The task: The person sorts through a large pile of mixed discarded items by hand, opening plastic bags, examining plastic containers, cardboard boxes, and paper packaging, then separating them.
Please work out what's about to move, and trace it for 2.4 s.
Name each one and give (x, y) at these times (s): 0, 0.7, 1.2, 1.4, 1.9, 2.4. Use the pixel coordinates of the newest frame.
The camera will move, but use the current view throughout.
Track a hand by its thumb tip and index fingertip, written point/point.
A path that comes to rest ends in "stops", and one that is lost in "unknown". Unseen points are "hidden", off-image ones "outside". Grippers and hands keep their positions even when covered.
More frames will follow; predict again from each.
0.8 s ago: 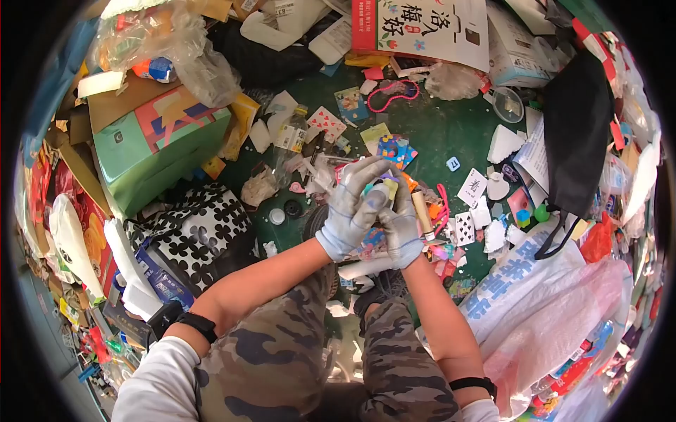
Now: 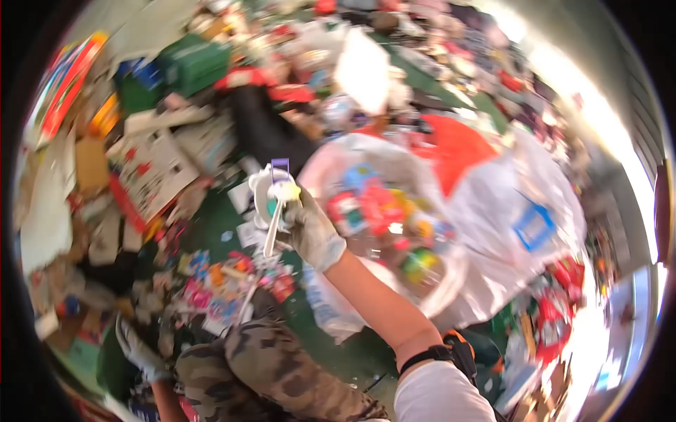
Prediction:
small blue and green plastic piece: (289, 210) (289, 210) (289, 210) (289, 210) (285, 208) (234, 258)
left hand: (126, 326)/(121, 313) (129, 337)/(126, 329) (159, 298)/(150, 307) (159, 295)/(145, 300) (170, 291)/(159, 297) (163, 290)/(157, 298)
right hand: (291, 220)/(289, 181) (592, 116)/(586, 111) (244, 246)/(266, 233) (264, 234)/(286, 225) (285, 213)/(288, 197) (235, 262)/(233, 248)

